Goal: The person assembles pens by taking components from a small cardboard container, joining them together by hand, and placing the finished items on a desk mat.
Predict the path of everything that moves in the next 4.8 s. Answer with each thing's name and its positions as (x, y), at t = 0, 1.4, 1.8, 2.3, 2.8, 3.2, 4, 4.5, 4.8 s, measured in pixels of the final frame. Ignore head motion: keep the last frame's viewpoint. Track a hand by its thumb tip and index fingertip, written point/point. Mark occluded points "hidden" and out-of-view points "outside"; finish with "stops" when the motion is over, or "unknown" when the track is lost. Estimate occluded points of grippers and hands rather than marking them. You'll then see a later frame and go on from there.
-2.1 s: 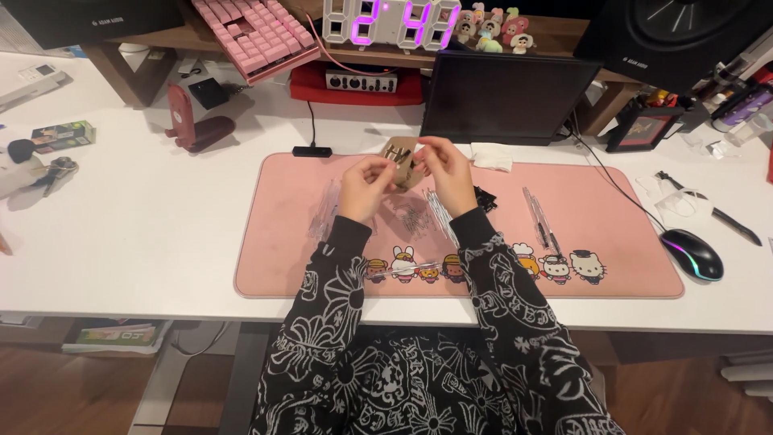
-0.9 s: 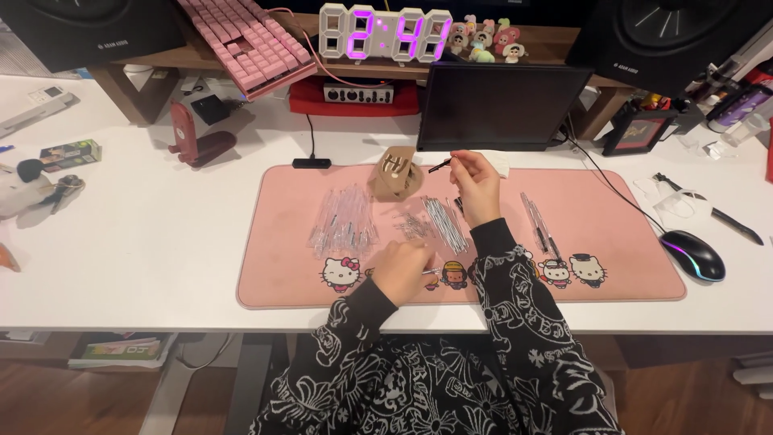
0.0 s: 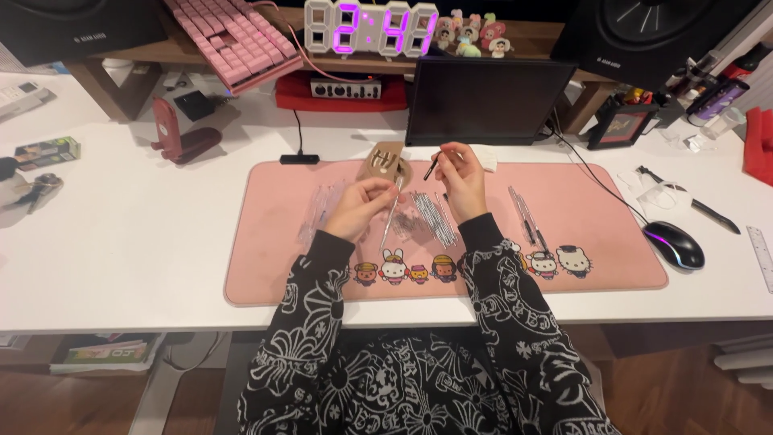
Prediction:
clear pen barrel with refill: (391, 215) (393, 221) (393, 220) (397, 224) (395, 220) (396, 216) (407, 193) (407, 196) (407, 187)
black pen end piece: (431, 167) (421, 175) (421, 175) (415, 180) (407, 184) (406, 180) (424, 155) (426, 162) (430, 158)
left hand: (398, 190)/(400, 185) (408, 201)/(410, 193) (406, 200)/(409, 193) (411, 201)/(412, 194) (408, 196)/(409, 191) stops
right hand: (441, 156)/(445, 146) (431, 161)/(429, 155) (431, 161)/(429, 155) (423, 168)/(420, 162) (412, 178)/(409, 170) (406, 181)/(405, 167) (419, 173)/(429, 143) (418, 175)/(430, 152) (420, 171)/(434, 143)

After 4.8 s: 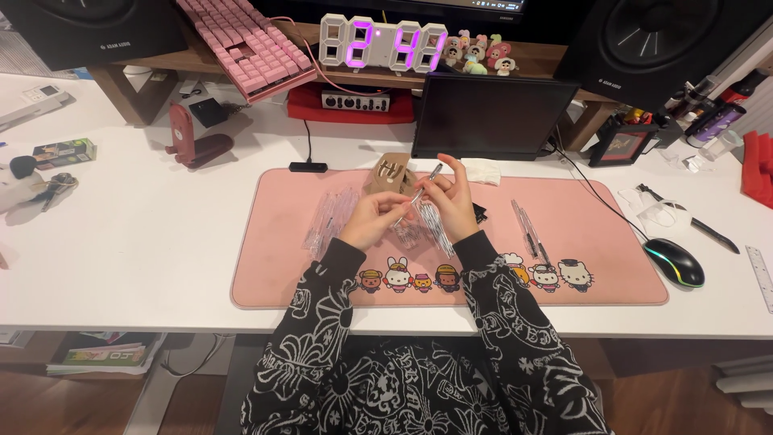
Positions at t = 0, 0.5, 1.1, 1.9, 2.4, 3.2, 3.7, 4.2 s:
clear pen barrel with refill: (413, 198) (411, 191) (376, 178) (426, 187) (427, 188) (415, 185) (399, 188) (391, 209)
black pen end piece: (436, 170) (439, 172) (425, 186) (407, 203) (407, 206) (378, 192) (361, 174) (405, 179)
left hand: (412, 207)/(414, 200) (403, 202)/(404, 190) (382, 178)/(384, 173) (401, 197)/(417, 187) (404, 206)/(417, 192) (393, 192)/(398, 183) (381, 181)/(392, 177) (394, 189)/(411, 200)
right hand: (426, 183)/(440, 157) (432, 178)/(436, 161) (411, 198)/(407, 187) (440, 175)/(425, 178) (437, 178)/(424, 183) (435, 178)/(433, 188) (420, 195)/(411, 178) (427, 185)/(411, 177)

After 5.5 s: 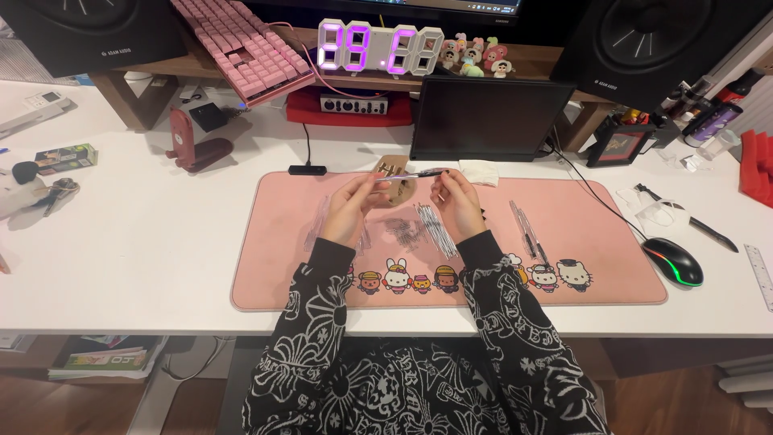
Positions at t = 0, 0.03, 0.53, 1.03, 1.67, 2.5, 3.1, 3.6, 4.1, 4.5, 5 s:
clear pen barrel with refill: (396, 178) (396, 177) (405, 206) (529, 179) (522, 187) (521, 188) (525, 194) (522, 215) (522, 215) (524, 225) (524, 225)
left hand: (372, 178)/(382, 172) (374, 179)/(382, 173) (398, 193)/(403, 192) (365, 226)/(335, 82) (296, 186)/(272, 87) (234, 209)/(225, 154) (294, 172)/(274, 80) (325, 204)/(304, 165) (325, 223)/(309, 216) (316, 226)/(306, 227) (310, 230)/(302, 233)
right hand: (445, 173)/(441, 175) (443, 174)/(439, 176) (410, 216)/(410, 211) (527, 216)/(526, 214) (535, 222)/(538, 222) (534, 219)/(536, 220) (528, 226)/(533, 225) (520, 245)/(531, 246) (518, 229)/(531, 214) (504, 212)/(514, 193) (398, 169)/(401, 156)

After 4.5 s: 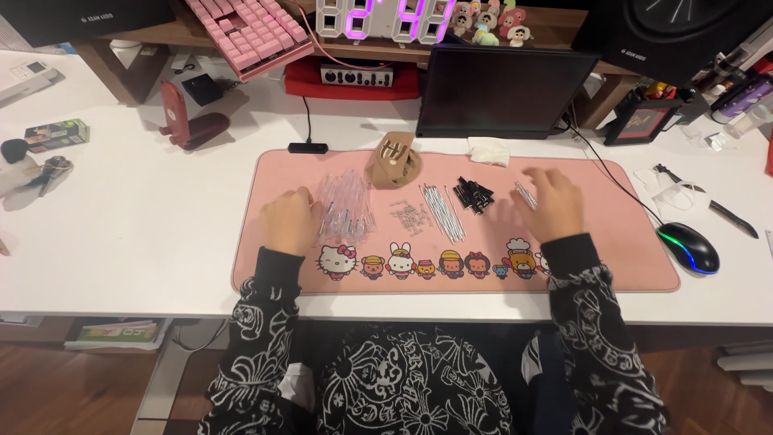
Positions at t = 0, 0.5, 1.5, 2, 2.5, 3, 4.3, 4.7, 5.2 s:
clear pen barrel: hidden hidden (392, 145) (396, 149) (409, 143) (397, 147) (406, 142) (399, 164) (398, 170)
left hand: (318, 206)/(308, 207) (312, 210)/(304, 214) (395, 164)/(395, 164) (392, 167)/(392, 163) (403, 182)/(391, 172) (400, 174)/(392, 173) (395, 171)/(396, 180) (400, 175)/(395, 180) (390, 167)/(396, 182)
right hand: (513, 192)/(524, 173) (402, 147)/(406, 132) (407, 152)/(410, 138) (396, 156)/(402, 136) (406, 150)/(401, 147) (396, 154)/(394, 149) (406, 147)/(397, 145) (423, 138)/(415, 133) (429, 134)/(426, 127)

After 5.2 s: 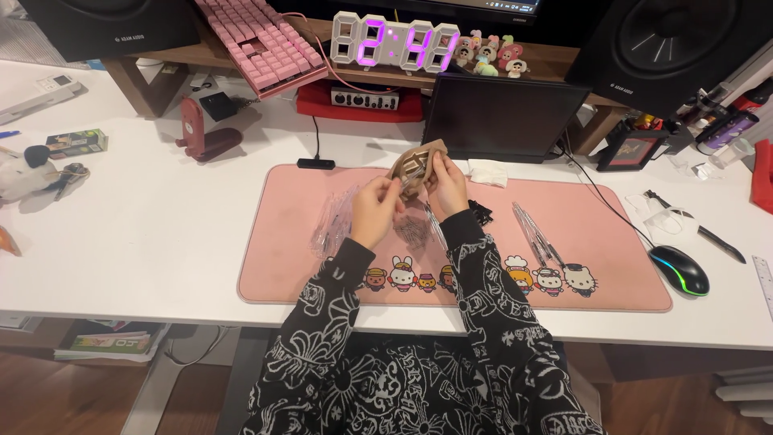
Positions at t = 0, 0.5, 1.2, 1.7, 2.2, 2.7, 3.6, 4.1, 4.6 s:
clear pen barrel: (405, 184) (407, 190) (405, 187) (407, 182) (407, 181) (407, 181) (420, 155) stops
left hand: (397, 181)/(402, 195) (412, 197)/(401, 190) (408, 192)/(401, 188) (404, 188)/(405, 198) (405, 188)/(403, 195) (404, 189)/(402, 190) (406, 181)/(399, 178) stops
right hand: (434, 152)/(431, 146) (438, 154)/(436, 148) (442, 154)/(439, 148) (440, 153)/(438, 145) (440, 153)/(438, 146) (439, 154)/(437, 147) (417, 162)/(412, 160) (419, 161)/(412, 158) (409, 165)/(403, 163)

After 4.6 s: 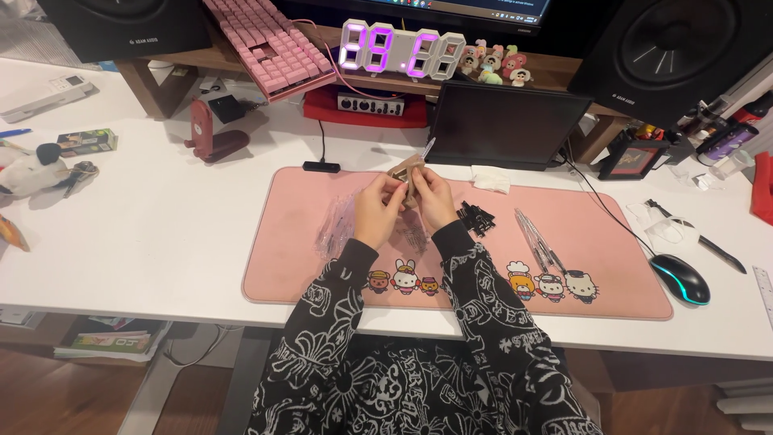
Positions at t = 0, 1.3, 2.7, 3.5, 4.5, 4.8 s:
small brown cardboard container: (406, 178) (408, 177) (422, 176) stops
clear pen barrel: (418, 158) (419, 159) (412, 180) (404, 182) (377, 162) (403, 166)
left hand: (405, 187)/(403, 186) (405, 190)/(405, 188) (394, 184)/(396, 187) (397, 189)/(396, 180) (378, 158)/(384, 169) (403, 171)/(409, 163)
right hand: (412, 170)/(406, 168) (416, 171)/(409, 169) (441, 158)/(437, 155) (442, 158)/(436, 158) (434, 160)/(429, 158) (427, 161)/(422, 160)

